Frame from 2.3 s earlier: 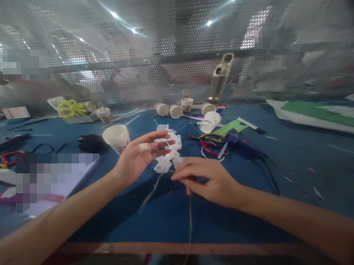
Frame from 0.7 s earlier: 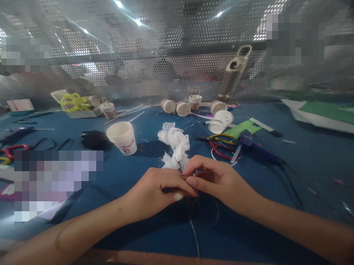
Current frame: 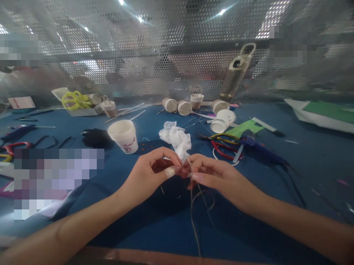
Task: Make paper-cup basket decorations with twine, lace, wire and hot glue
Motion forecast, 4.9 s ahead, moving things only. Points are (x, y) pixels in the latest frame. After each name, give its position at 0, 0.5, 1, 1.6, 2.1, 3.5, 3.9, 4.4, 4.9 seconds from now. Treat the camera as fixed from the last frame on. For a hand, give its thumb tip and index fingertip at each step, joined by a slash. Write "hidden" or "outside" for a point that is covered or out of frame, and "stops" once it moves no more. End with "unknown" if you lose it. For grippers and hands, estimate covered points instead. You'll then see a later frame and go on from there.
brown jute twine: (194, 199) (203, 202) (208, 194) (203, 195) (210, 192) (205, 194) (201, 192) (199, 196) (195, 206)
thin silver wire: (198, 187) (201, 193) (215, 183) (205, 185) (214, 188) (210, 195) (206, 189) (198, 191) (187, 187)
left hand: (181, 168)/(178, 169) (181, 166)/(177, 162) (179, 173)/(184, 173) (186, 179)/(193, 175) (162, 171)/(159, 178) (87, 156)/(92, 155) (156, 188)/(160, 190) (196, 167)/(191, 174) (183, 150)/(184, 160)
right hand: (191, 176)/(198, 181) (191, 183)/(198, 188) (210, 166)/(212, 172) (196, 165)/(199, 171) (200, 170)/(207, 174) (195, 170)/(201, 175) (194, 169)/(200, 173) (190, 177)/(195, 180) (189, 192)/(193, 197)

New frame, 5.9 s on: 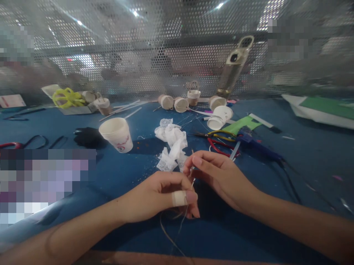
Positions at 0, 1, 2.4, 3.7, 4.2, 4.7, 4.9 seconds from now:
brown jute twine: (174, 217) (192, 207) (196, 205) (196, 206) (196, 207) stops
thin silver wire: (191, 188) (180, 168) (182, 174) stops
left hand: (198, 196)/(193, 209) (178, 168)/(184, 167) (179, 173)/(180, 179) (181, 179)/(191, 164) (176, 174)/(177, 185) (181, 180)/(193, 176) (179, 178)/(192, 177)
right hand: (190, 158)/(188, 168) (186, 171)/(185, 181) (179, 177)/(187, 184) (182, 176)/(181, 185) (181, 181)/(180, 187) stops

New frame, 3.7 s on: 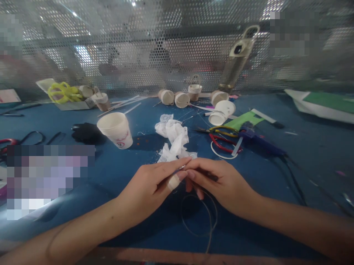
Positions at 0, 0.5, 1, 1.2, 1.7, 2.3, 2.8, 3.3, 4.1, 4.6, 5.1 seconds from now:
brown jute twine: (199, 202) (199, 204) (200, 205) (198, 205) (196, 203) (198, 203) (198, 204) (197, 204) (194, 203) (189, 201) (188, 203)
thin silver wire: (183, 168) (181, 170) (183, 169) (183, 169) (183, 171) (183, 173) hidden hidden (184, 170) (177, 179) (175, 180)
left hand: (184, 175)/(193, 159) (178, 170)/(179, 181) (184, 176)/(195, 172) (181, 174)/(195, 173) (179, 178)/(176, 184) (178, 177)/(178, 181) (177, 179)/(177, 184) (176, 178)/(177, 183) (178, 174)/(178, 182) (170, 171)/(179, 175) (169, 171)/(173, 180)
right hand: (185, 172)/(183, 182) (184, 177)/(183, 183) (185, 174)/(183, 182) (185, 176)/(183, 184) (186, 176)/(186, 180) (186, 170)/(185, 174) (186, 173)/(186, 176) (184, 173)/(185, 178) (186, 168)/(187, 174) (249, 134)/(244, 128) (249, 142)/(258, 140)

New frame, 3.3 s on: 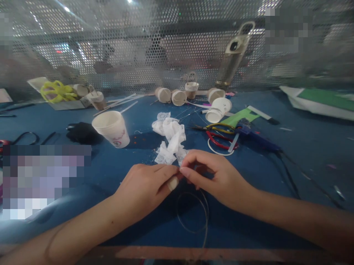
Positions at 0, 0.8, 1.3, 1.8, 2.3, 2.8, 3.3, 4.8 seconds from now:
brown jute twine: (194, 200) (190, 199) (186, 198) (185, 199) (183, 198) (180, 194) stops
thin silver wire: hidden (180, 167) (174, 177) (172, 178) (171, 164) (174, 158) (175, 161) (175, 162)
dark blue hot glue gun: (253, 137) (253, 137) (251, 132) (252, 133) (291, 103) (246, 167) (246, 175) (244, 180)
left hand: (173, 176)/(174, 181) (175, 171)/(175, 179) (167, 169)/(175, 172) (166, 169)/(169, 178) (166, 166)/(170, 175) (173, 160)/(173, 175) (174, 162)/(173, 179) (175, 166)/(174, 182)
right hand: (181, 170)/(182, 175) (183, 165)/(183, 171) (244, 130)/(239, 125) (245, 139)/(253, 136) (257, 118)/(258, 125) (219, 171)/(227, 174) (219, 176)/(221, 179) (225, 179)/(236, 186)

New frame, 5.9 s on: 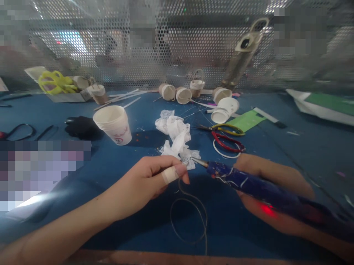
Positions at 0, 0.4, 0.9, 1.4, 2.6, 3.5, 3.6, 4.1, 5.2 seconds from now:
brown jute twine: (191, 201) (196, 205) (198, 207) (203, 210) (201, 208) (228, 207) (225, 209) (220, 212) (227, 210)
thin silver wire: (185, 163) (187, 162) (189, 165) (192, 169) (191, 169) (214, 165) (207, 166) (193, 159) (191, 155)
dark blue hot glue gun: (268, 195) (277, 197) (239, 163) (237, 154) (223, 150) stops
left hand: (188, 165)/(185, 185) (190, 165)/(185, 184) (193, 168)/(185, 189) (196, 173)/(187, 194) (194, 170)/(187, 190) (213, 162)/(205, 184) (207, 166)/(203, 187) (196, 163)/(197, 182) (192, 160)/(194, 175)
right hand: (238, 188)/(246, 190) (242, 186)/(247, 189) (237, 164)/(234, 158) (249, 156)/(241, 154) (200, 199)/(212, 197) (224, 182)/(216, 168) (214, 186)/(206, 170) (193, 194)/(195, 194) (212, 171)/(211, 176)

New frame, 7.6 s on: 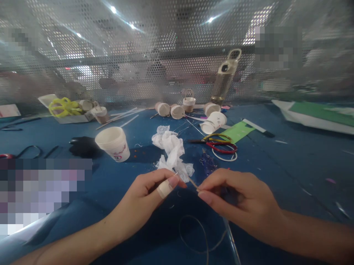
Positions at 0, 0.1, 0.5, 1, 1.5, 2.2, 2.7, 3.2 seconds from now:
thin silver wire: (178, 173) (178, 173) (179, 174) (177, 173) (178, 174) (189, 183) stops
left hand: (179, 176)/(184, 188) (180, 177)/(185, 190) (180, 178)/(185, 191) (176, 176)/(184, 191) (177, 178)/(185, 194) (188, 188)/(191, 205) stops
right hand: (201, 191)/(201, 198) (200, 191)/(200, 198) (200, 190)/(200, 197) (201, 185)/(202, 192) (198, 189)/(198, 188) (193, 190)/(195, 183) (194, 184)/(197, 188) (193, 184)/(196, 191)

